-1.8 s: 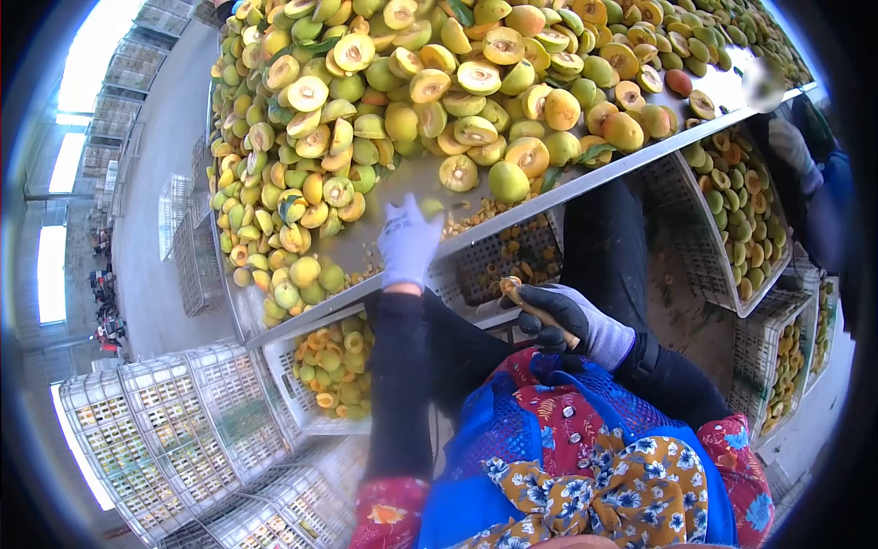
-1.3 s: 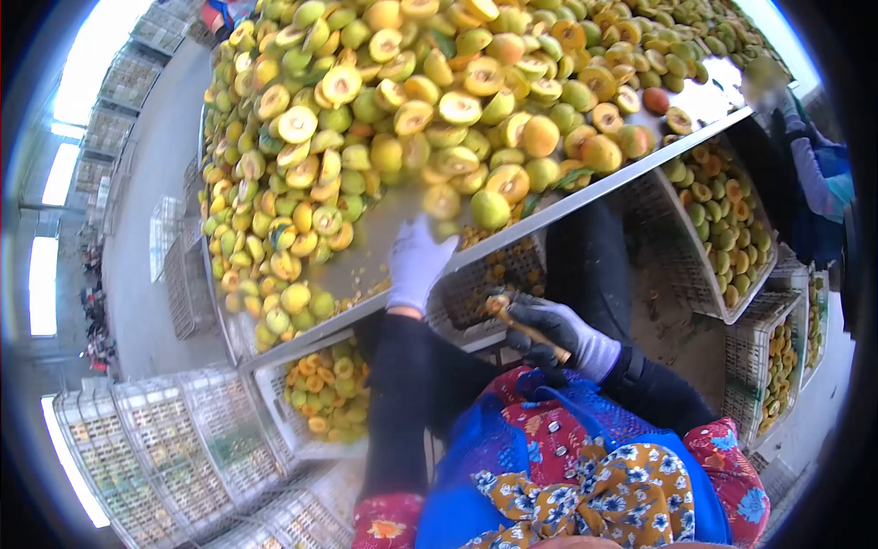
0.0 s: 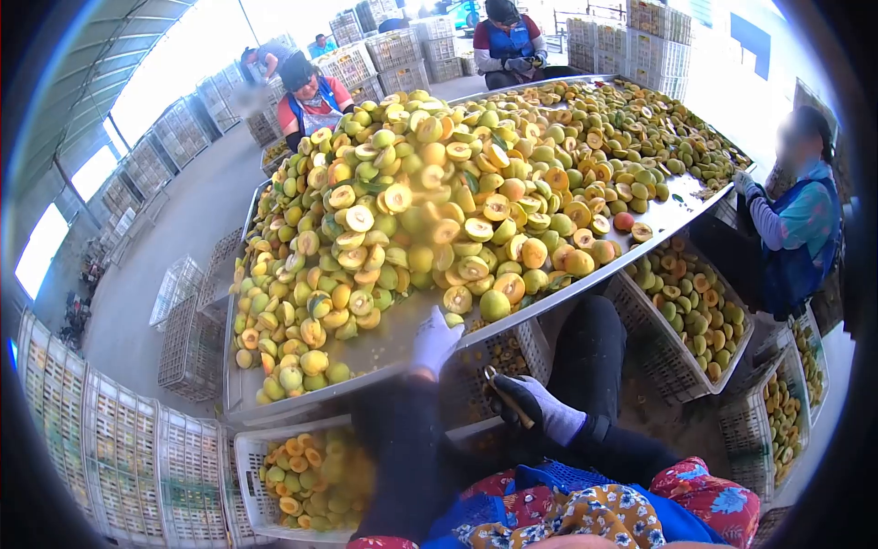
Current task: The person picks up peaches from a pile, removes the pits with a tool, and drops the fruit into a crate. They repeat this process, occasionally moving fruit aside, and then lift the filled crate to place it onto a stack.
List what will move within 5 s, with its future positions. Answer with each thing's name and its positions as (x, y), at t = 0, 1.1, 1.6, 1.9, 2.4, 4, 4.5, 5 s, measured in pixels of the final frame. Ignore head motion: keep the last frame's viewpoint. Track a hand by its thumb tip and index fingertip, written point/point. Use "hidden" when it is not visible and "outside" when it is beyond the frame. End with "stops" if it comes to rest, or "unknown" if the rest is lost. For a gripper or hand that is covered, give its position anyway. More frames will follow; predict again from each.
wooden-handled pitting tool: (508, 398) (509, 390) (504, 370) (493, 381) (507, 402) (522, 390) (531, 392) (504, 369)
yellow peach half: (458, 299) (458, 299) (448, 338) (473, 375) (488, 379) (424, 400) hidden hidden
large green peach half: (495, 306) (495, 306) (495, 306) (495, 306) (495, 306) (495, 306) (497, 299) (479, 364)
left hand: (463, 324)/(438, 315) (425, 317)/(405, 310) (443, 323)/(450, 323) (447, 354)/(473, 357) (476, 372)/(480, 365) (414, 386)/(410, 381) (504, 302)/(481, 294) (454, 342)/(476, 341)
right hand: (501, 378)/(492, 400) (508, 394)/(513, 391) (505, 381)/(512, 372) (496, 398)/(506, 385) (499, 392)/(495, 410) (519, 373)/(514, 392) (524, 376)/(516, 391) (506, 381)/(515, 373)

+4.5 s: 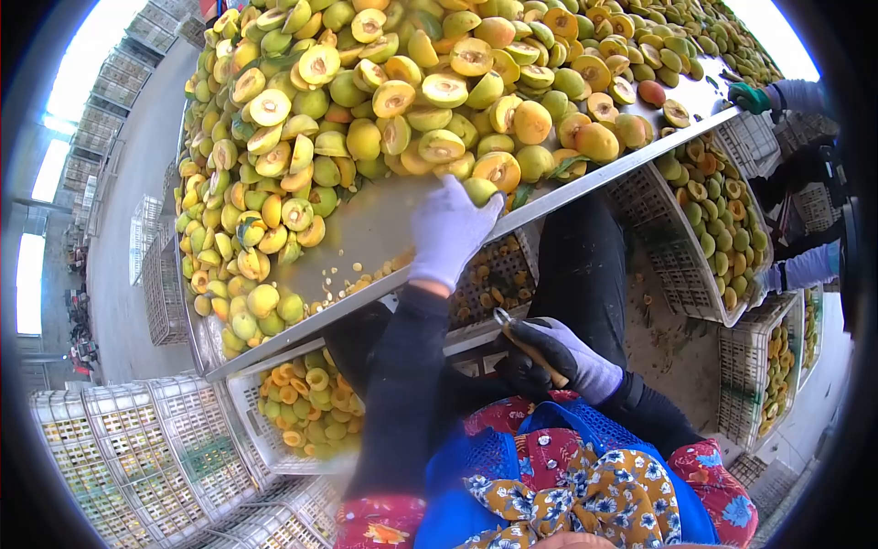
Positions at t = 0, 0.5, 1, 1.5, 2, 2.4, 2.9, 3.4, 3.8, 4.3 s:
wooden-handled pitting tool: (530, 349) (491, 324) (487, 348) (489, 352) (493, 350) (487, 358) (512, 387) (508, 380) (505, 329) (471, 292)
large green peach half: (479, 192) (454, 314) (460, 331) (475, 336) (467, 343) (468, 343) (481, 344) (481, 345) (308, 369) hidden
left hand: (490, 200)/(454, 186) (410, 296)/(448, 277) (457, 334)/(452, 308) (451, 330)/(460, 319) (444, 332)/(458, 319) (444, 336)/(455, 322) (462, 343)/(470, 326) (456, 341)/(478, 322) (317, 363)/(290, 361) (351, 250)/(372, 223)
right hand: (520, 328)/(508, 342) (494, 346)/(507, 329) (489, 377)/(479, 365) (485, 374)/(490, 364) (490, 373)/(506, 355) (485, 378)/(501, 364) (509, 387)/(492, 402) (501, 353)/(512, 386) (492, 299)/(482, 331) (467, 309)/(472, 320)

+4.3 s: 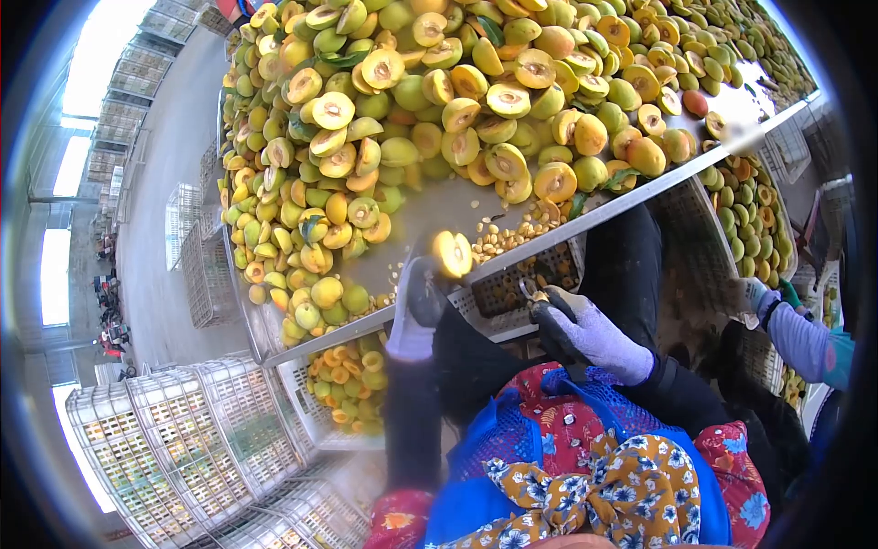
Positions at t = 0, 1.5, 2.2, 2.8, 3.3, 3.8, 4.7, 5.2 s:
wooden-handled pitting tool: (539, 299) (526, 327) (533, 329) (556, 388) (583, 380) (585, 381) (585, 346) (557, 336)
orange-yellow peach half: (451, 254) (511, 315) (519, 315) (539, 348) (557, 348) (544, 350) hidden hidden
yellow-green peach half: (505, 162) (505, 162) (505, 162) (505, 162) (505, 162) (505, 162) (513, 256) (515, 313)
left hand: (431, 258)/(445, 229) (489, 296)/(511, 290) (493, 299)/(516, 295) (529, 348)/(536, 337) (559, 341)/(557, 337) (536, 337)/(540, 323) (508, 180)/(505, 143) (488, 296)/(520, 287)
right hand: (537, 315)/(537, 321) (521, 347)/(536, 338) (530, 349)/(540, 334) (550, 376)/(543, 394) (573, 359)/(560, 374) (574, 360)/(563, 368) (577, 326)/(567, 349) (557, 353)/(564, 342)

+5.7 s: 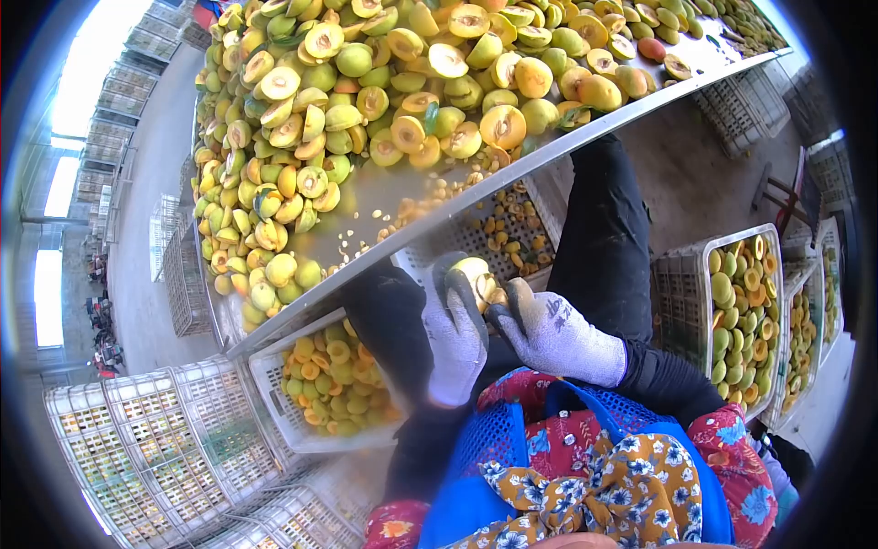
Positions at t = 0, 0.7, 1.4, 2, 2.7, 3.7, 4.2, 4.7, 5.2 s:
wooden-handled pitting tool: (498, 296) (504, 306) (502, 303) (505, 304) (536, 344) (531, 298) (512, 273) (489, 297) (526, 334)
yellow-green peach half: (473, 281) (472, 292) (479, 289) (487, 288) (495, 297) hidden hidden hidden hidden
yellow peach half: (407, 133) (407, 133) (407, 133) (407, 133) (407, 133) (407, 133) (422, 213) (472, 281) (489, 289)
left hand: (453, 274)/(465, 263) (452, 290)/(463, 276) (462, 288)/(469, 271) (464, 284)/(475, 269) (488, 298)/(486, 282) (360, 203)/(339, 170) (428, 211)/(423, 194) (447, 271)/(460, 262) (471, 283)/(479, 276)
right hand: (496, 321)/(510, 303) (498, 316)/(503, 340) (500, 322)/(509, 317) (504, 323)/(517, 316) (511, 309)/(512, 343) (517, 267)/(514, 297) (510, 290)/(508, 290) (485, 316)/(499, 303) (510, 323)/(496, 335)

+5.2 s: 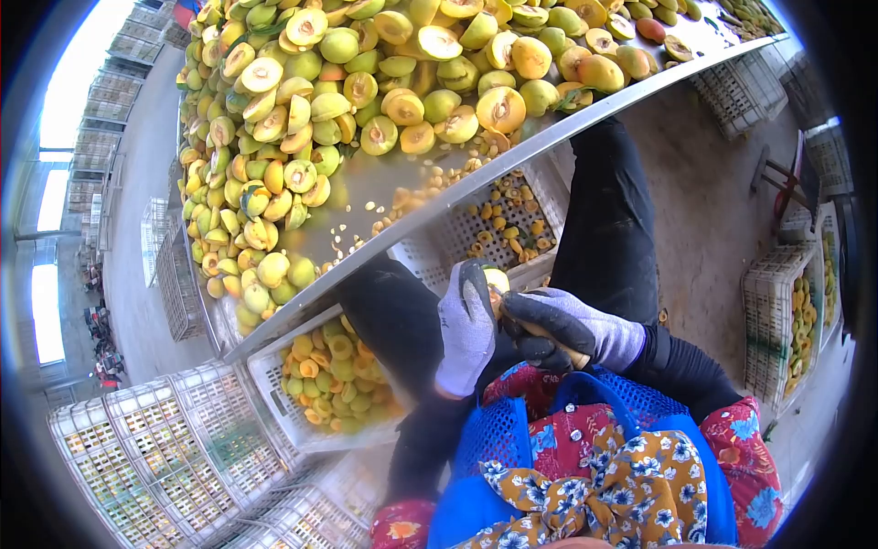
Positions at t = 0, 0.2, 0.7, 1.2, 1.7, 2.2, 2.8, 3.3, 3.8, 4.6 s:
wooden-handled pitting tool: (535, 329) (538, 332) (542, 317) (554, 319) (527, 293) (545, 273) (553, 261) (513, 285) (504, 305) (541, 290)
yellow peach half: (494, 283) (501, 282) (511, 285) (522, 279) (510, 290) hidden hidden hidden hidden hidden
orange-yellow peach half: (417, 137) (417, 137) (417, 137) (417, 137) (417, 137) (417, 137) (422, 194) (472, 277) (485, 292) hidden
left hand: (475, 277)/(482, 269) (484, 276)/(488, 270) (488, 274)/(507, 266) (492, 263)/(515, 260) (508, 288)/(498, 261) (329, 290)/(296, 277) (424, 192)/(412, 174) (445, 261)/(460, 250) (452, 276)/(477, 268) (316, 305)/(294, 304)
right hand: (519, 319)/(503, 331) (519, 302)/(514, 323) (532, 290)/(543, 321) (538, 288)/(539, 328) (527, 311)/(543, 295) (528, 247)/(515, 273) (547, 238)/(522, 256) (515, 295)/(525, 312) (502, 331)/(518, 317) (531, 262)/(522, 288)

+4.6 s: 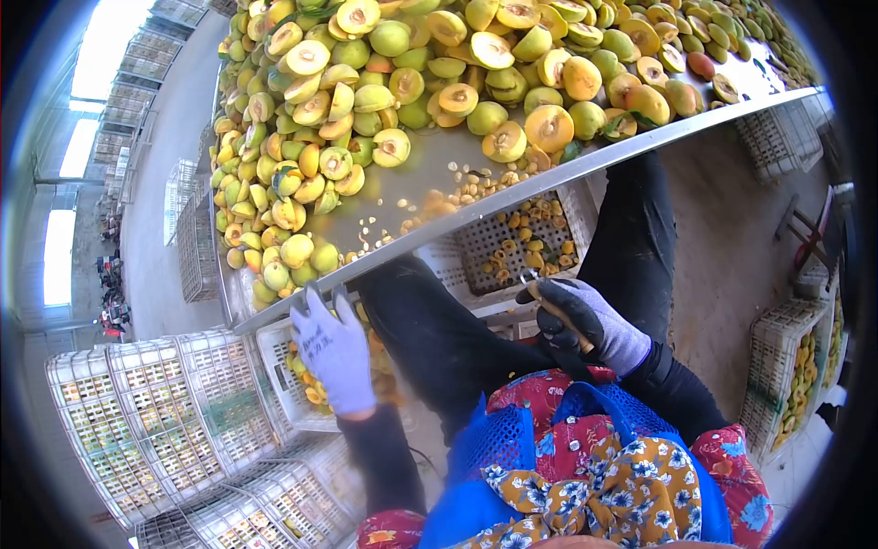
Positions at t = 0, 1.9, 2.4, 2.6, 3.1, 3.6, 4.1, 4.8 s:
wooden-handled pitting tool: (558, 314) (580, 293) (549, 309) (528, 284) (507, 314) (534, 349) (552, 340) (541, 346)
green-rimmed peach half: (391, 147) (446, 295) hidden hidden hidden hidden hidden hidden
yellow peach half: hidden (381, 199) (383, 191) (401, 201) (494, 296) (513, 293) (524, 298) (481, 313)
left hand: (337, 296)/(316, 291) (414, 280)/(441, 283) (385, 194)/(352, 189) (407, 197)/(394, 182) (463, 282)/(481, 273) (490, 284)/(503, 274) (512, 287)/(518, 281) (448, 297)/(472, 292)
right hand: (553, 285)/(541, 309) (575, 253)/(562, 287) (538, 285)/(534, 312) (527, 299)/(531, 300) (506, 341)/(520, 322) (526, 312)/(517, 348) (537, 308)/(536, 343) (539, 309)/(532, 350)

